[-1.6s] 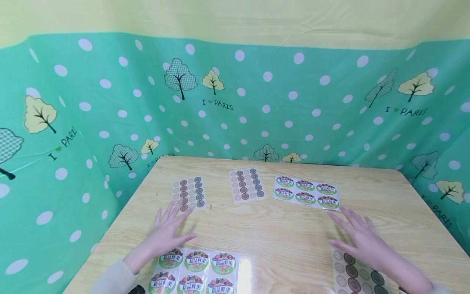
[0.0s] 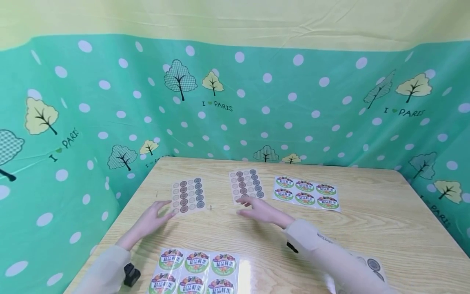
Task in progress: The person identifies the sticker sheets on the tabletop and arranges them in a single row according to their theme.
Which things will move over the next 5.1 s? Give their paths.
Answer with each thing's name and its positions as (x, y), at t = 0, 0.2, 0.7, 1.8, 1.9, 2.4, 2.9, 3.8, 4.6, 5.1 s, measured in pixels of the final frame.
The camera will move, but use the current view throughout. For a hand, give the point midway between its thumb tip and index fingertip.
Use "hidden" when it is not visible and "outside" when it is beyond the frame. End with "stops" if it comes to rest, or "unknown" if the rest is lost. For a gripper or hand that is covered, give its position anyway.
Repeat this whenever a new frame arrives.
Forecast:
kraft sheet of round brown stickers: (189, 195) (189, 195) (189, 195) (189, 195) (189, 195) (189, 195) (189, 195) (189, 197) (183, 203) (175, 207)
left hand: (167, 207) (167, 206) (164, 203) (167, 201) (167, 201) (168, 202) (170, 202) (167, 199) (162, 203) (154, 205)
right hand: (235, 207) (228, 205) (214, 203) (203, 198) (202, 198) (201, 197) (199, 198) (202, 194) (197, 201) (189, 207)

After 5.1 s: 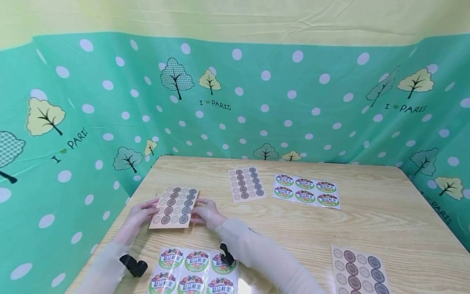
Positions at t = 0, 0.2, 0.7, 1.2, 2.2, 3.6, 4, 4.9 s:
kraft sheet of round brown stickers: (175, 207) (172, 209) (169, 215) (167, 219) stops
left hand: (154, 206) (151, 208) (147, 214) (145, 218) (144, 220) (153, 212) (164, 207) (196, 201)
right hand: (189, 207) (186, 209) (182, 217) (180, 223) (178, 226) (187, 225) (200, 218) (230, 206)

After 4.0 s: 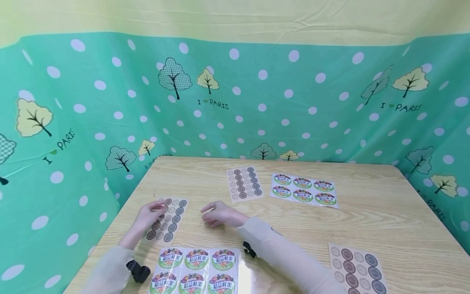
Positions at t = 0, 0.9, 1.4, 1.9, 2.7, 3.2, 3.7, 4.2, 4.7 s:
left hand: (162, 207) (194, 200) (209, 195) (220, 190) (228, 186) stops
right hand: (198, 217) (228, 205) (241, 197) (249, 188) (253, 184) (253, 185) (253, 186) (254, 185) (257, 179)

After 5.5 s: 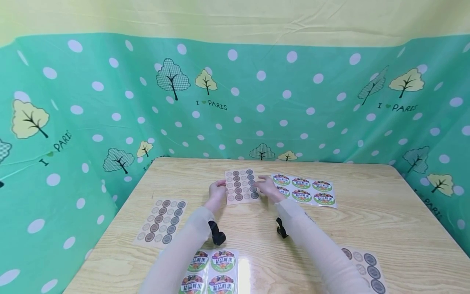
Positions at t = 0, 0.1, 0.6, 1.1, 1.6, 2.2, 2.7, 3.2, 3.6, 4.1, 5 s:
kraft sheet of round brown stickers: (242, 185) (242, 185) (242, 188) (243, 189) (242, 192) (236, 197) (232, 202) (223, 208) (216, 212) (211, 217) (205, 223)
left hand: (223, 186) (223, 186) (226, 189) (225, 189) (222, 192) (217, 196) (211, 201) (202, 205) (196, 209) (189, 213) (183, 221)
right hand: (254, 181) (254, 181) (255, 182) (257, 184) (255, 187) (252, 193) (247, 199) (240, 205) (233, 210) (228, 215) (221, 222)

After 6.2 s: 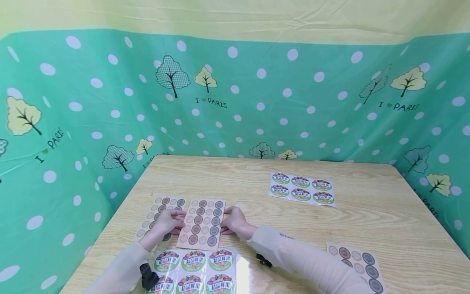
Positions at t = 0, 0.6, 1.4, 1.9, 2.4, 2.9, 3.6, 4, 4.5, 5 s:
left hand: (181, 221) (180, 221) (177, 219) (186, 215) (201, 213) (221, 211) (250, 214) (265, 217) (284, 221) (301, 229)
right hand: (218, 221) (217, 220) (217, 219) (219, 222) (231, 225) (250, 221) (283, 221) (298, 225) (319, 231) (342, 239)

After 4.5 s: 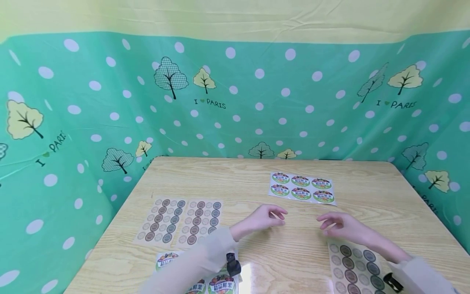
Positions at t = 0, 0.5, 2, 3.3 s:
left hand: (284, 220) (302, 228) (331, 245) (332, 251)
right hand: (319, 229) (342, 237) (369, 255) (372, 261)

